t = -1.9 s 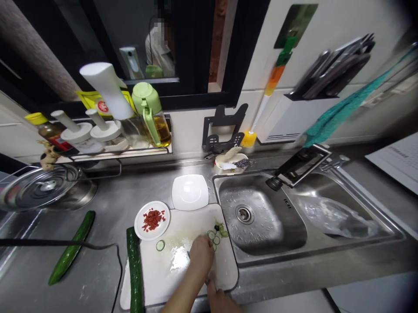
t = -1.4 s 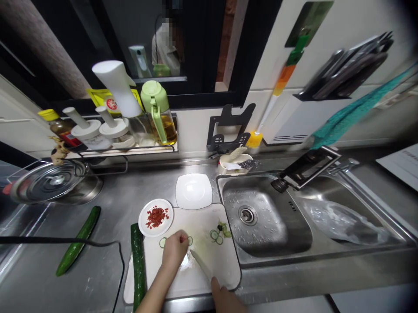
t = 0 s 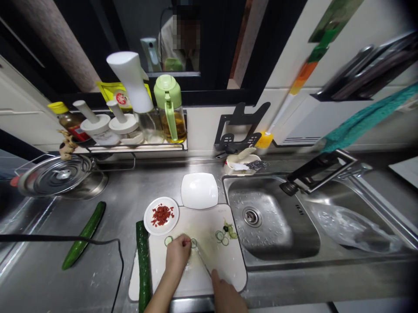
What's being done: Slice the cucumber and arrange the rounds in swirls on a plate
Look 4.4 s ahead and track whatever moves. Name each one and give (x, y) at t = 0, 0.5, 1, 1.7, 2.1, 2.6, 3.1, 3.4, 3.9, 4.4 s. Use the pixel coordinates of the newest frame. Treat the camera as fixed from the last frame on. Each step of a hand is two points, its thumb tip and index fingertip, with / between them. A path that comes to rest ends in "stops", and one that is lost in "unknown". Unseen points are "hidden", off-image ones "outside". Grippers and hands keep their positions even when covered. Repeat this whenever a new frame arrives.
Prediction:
kitchen knife: (205, 263) (205, 262) (208, 266) (208, 266) (212, 273) (213, 274) (209, 268) (209, 266) (207, 263) (206, 262)
thin cucumber slice: (193, 243) (193, 243) (181, 241) (173, 241) (169, 241) stops
left hand: (187, 242)/(191, 244) (187, 243)/(191, 245) (178, 241)/(180, 243) (176, 239)/(177, 238) (218, 236)/(222, 233) (219, 237)/(222, 236) (197, 237)/(198, 239) (189, 243)/(191, 245) stops
right hand: (227, 300)/(213, 271) (223, 300)/(211, 270) (234, 306)/(219, 280) (233, 304)/(218, 281) (229, 300)/(217, 283) (229, 298)/(217, 282) (232, 302)/(218, 282) (235, 304)/(219, 280) (227, 302)/(212, 272) (226, 301)/(212, 272)

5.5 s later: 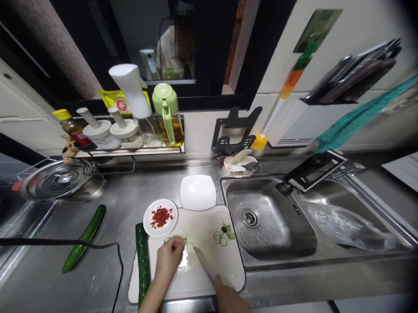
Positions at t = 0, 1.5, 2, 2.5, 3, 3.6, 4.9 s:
kitchen knife: (205, 264) (198, 254) (209, 269) (210, 262) (207, 263) (205, 261) (208, 267)
thin cucumber slice: (184, 242) (168, 242) (168, 242) (168, 242) (168, 242) (168, 242) hidden
thin cucumber slice: hidden hidden (205, 236) (194, 246) (194, 246) (194, 246) (170, 241)
left hand: (182, 242)/(182, 245) (221, 239)/(222, 239) (201, 238)/(203, 238) (189, 246)/(193, 247) (189, 246)/(192, 246) (189, 245)/(192, 247) (169, 241)/(170, 241)
right hand: (228, 308)/(216, 276) (227, 297)/(215, 282) (230, 304)/(217, 279) (233, 305)/(217, 275) (229, 305)/(212, 273) (226, 299)/(210, 271) (230, 300)/(216, 280)

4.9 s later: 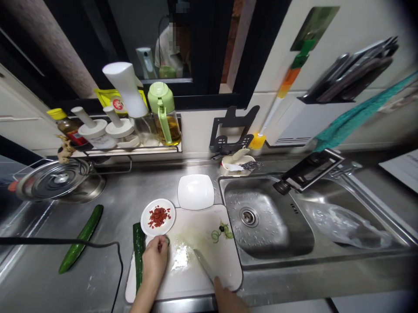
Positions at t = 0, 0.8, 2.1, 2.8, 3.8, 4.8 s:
thin cucumber slice: hidden hidden (193, 241) (190, 245) (190, 246) (174, 241)
left hand: (166, 240)/(167, 241) (214, 232)/(217, 234) (194, 239)/(194, 241) (185, 245)/(188, 247) (184, 245)/(187, 247) (171, 242)/(172, 244)
right hand: (227, 299)/(214, 279) (226, 297)/(213, 281) (229, 300)/(215, 279) (224, 305)/(209, 274) (222, 297)/(207, 271) (226, 301)/(214, 276)

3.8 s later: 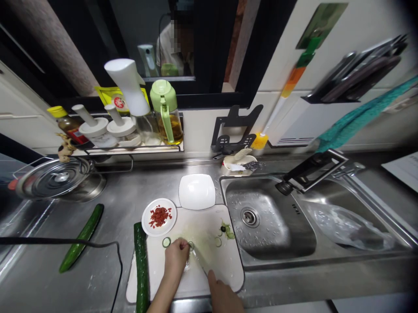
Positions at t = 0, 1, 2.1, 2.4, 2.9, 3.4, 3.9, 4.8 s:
kitchen knife: (202, 263) (204, 268) (228, 248) (234, 243) (231, 236) stops
white square plate: (197, 191) (197, 191) (197, 191) (197, 191) (197, 191) (198, 191) (198, 191) (199, 252)
thin cucumber slice: (191, 246) (175, 241) (167, 242) stops
left hand: (185, 245)/(188, 247) (172, 242)/(173, 244) (162, 245)/(162, 241) (162, 246)/(162, 241) (162, 248)/(161, 241) (181, 197)/(180, 197) (181, 189)/(180, 192) (174, 251)/(176, 248)
right hand: (223, 298)/(208, 272) (227, 302)/(215, 277) unknown

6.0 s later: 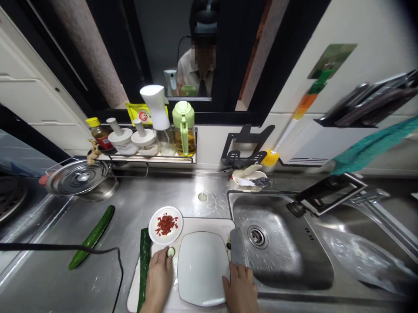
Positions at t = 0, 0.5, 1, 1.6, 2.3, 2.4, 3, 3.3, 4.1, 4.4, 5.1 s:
thin cucumber slice: (171, 252) (171, 252) (197, 261) (202, 261) (204, 265) (204, 264) (202, 260) (202, 259) (203, 251) (204, 240) (203, 241)
left hand: (168, 256)/(169, 246) (169, 255)/(171, 253) (193, 261)/(196, 263) (203, 249)/(203, 268) (202, 261)/(200, 262) (202, 262)/(201, 263) (200, 261)/(200, 254) (200, 258)/(200, 251) (200, 250)/(199, 241) (198, 237)/(201, 231) (196, 245)/(205, 235)
right hand: (229, 276)/(228, 265) (230, 276)/(228, 263) (205, 264)/(199, 257) (209, 261)/(207, 264) (209, 262)/(207, 264) (209, 263)/(206, 264) (210, 264)/(205, 263) (210, 264)/(205, 260) (210, 257)/(208, 252) (210, 245)/(209, 240) (208, 260)/(200, 247)

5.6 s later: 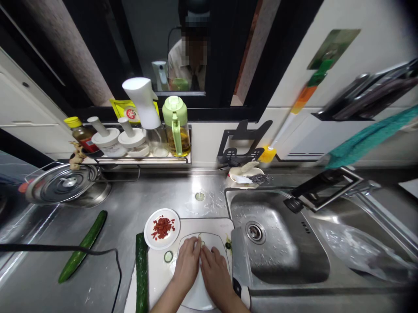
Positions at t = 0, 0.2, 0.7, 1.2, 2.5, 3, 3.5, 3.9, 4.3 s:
thin cucumber slice: (168, 256) (168, 256) (169, 256) (169, 255) (196, 267) (200, 261) (201, 260) (201, 252) (201, 245)
left hand: (195, 251)/(203, 237) (196, 251)/(202, 237) (179, 256)/(184, 244) (165, 259)/(167, 254) (198, 263)/(195, 264) (198, 251)/(200, 264) (200, 256)/(197, 256) (198, 251)/(197, 254) (194, 243)/(197, 245)
right hand: (207, 265)/(199, 250) (208, 265)/(199, 250) (209, 267)/(204, 255) (209, 274)/(204, 263) (199, 262)/(198, 264) (204, 259)/(201, 262) (207, 258)/(206, 261) (208, 249)/(204, 252) (204, 236)/(203, 241)

